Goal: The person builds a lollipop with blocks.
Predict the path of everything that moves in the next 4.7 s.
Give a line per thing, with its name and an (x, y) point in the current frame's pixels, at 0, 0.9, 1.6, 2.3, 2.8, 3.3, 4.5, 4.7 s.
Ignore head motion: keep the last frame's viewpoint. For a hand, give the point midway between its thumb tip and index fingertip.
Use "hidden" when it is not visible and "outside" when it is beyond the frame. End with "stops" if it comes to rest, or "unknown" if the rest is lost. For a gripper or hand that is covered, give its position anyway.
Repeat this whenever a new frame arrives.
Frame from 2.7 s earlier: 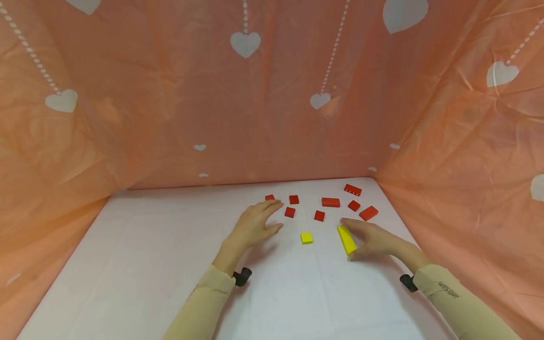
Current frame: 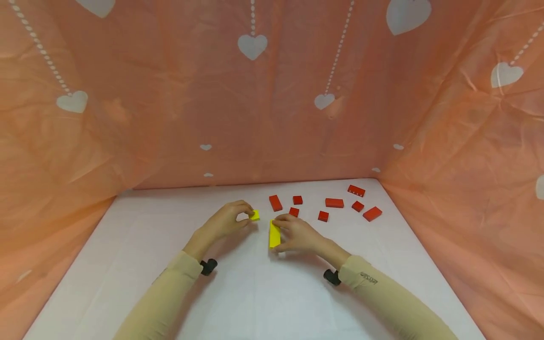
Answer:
long yellow block: (275, 234) (258, 247) stops
small yellow square block: (254, 215) (253, 224) (256, 227) stops
left hand: (249, 221) (247, 226) (251, 228) (252, 229) (252, 229) (252, 229) (252, 229) (251, 234)
right hand: (268, 237) (252, 251) (257, 251) (257, 252) (256, 252) (257, 252) (264, 231) (271, 216)

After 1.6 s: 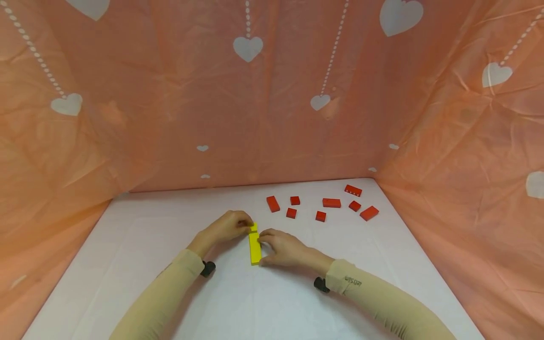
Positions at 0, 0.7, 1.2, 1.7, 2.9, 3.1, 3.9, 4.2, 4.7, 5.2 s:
red rectangular block: (273, 204) (273, 204) (273, 204) (273, 204) (273, 204) (273, 204) (273, 203) (273, 202) (270, 205) (259, 213)
left hand: (248, 229) (250, 230) (250, 230) (250, 230) (250, 230) (249, 235) (255, 252) stops
right hand: (255, 252) (254, 253) (254, 253) (254, 253) (262, 232) (269, 217) (271, 206) (269, 205) (269, 207) (260, 215)

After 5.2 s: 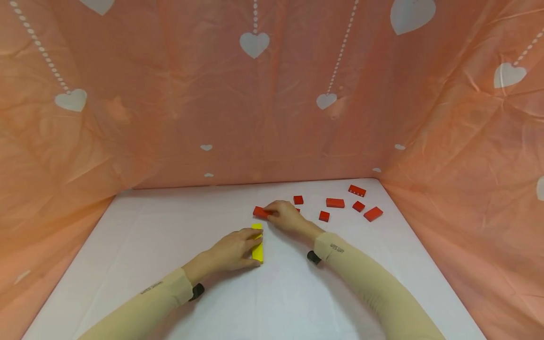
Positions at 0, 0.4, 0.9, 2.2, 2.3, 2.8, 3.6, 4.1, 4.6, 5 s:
small red square block: (298, 212) (298, 212) (298, 212) (298, 212) (298, 212) (298, 212) (293, 211) (280, 209) (260, 209) (253, 211)
left hand: (258, 254) (258, 254) (258, 254) (253, 243) (251, 241) (253, 244) stops
right hand: (262, 214) (258, 219) (257, 221) (276, 209) (282, 207) (294, 211) (289, 213) (276, 210) (256, 209) (250, 211)

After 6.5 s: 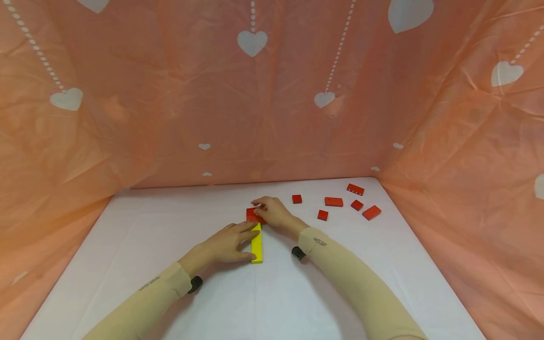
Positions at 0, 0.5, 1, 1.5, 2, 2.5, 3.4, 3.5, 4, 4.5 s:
small red square block: (297, 198) (297, 198) (297, 198) (297, 199) (289, 200) (271, 203) (260, 211) stops
right hand: (250, 207) (280, 194) (294, 196) (294, 199) (285, 200) (267, 204) (257, 210) stops

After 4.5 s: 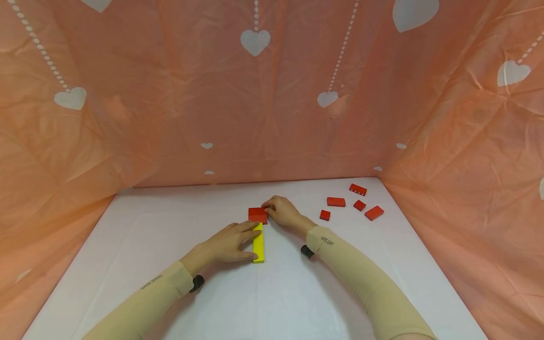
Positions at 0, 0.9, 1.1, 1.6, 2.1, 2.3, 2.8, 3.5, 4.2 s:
red rectangular block: (374, 212) (374, 212) (374, 212) (374, 212) (374, 212) (375, 211) (373, 209) (334, 191) (284, 192)
right hand: (260, 209) (296, 196) (318, 195) (364, 203) (370, 212) (370, 213) (369, 208) (331, 191) (280, 192)

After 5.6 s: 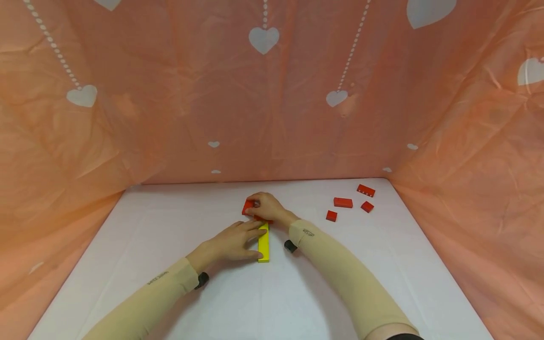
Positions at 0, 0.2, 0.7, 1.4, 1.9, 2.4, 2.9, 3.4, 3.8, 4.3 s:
right hand: (244, 204) (247, 202) (248, 202) (248, 202) (249, 202) (251, 197) (280, 190) (331, 191) (341, 201) (335, 202)

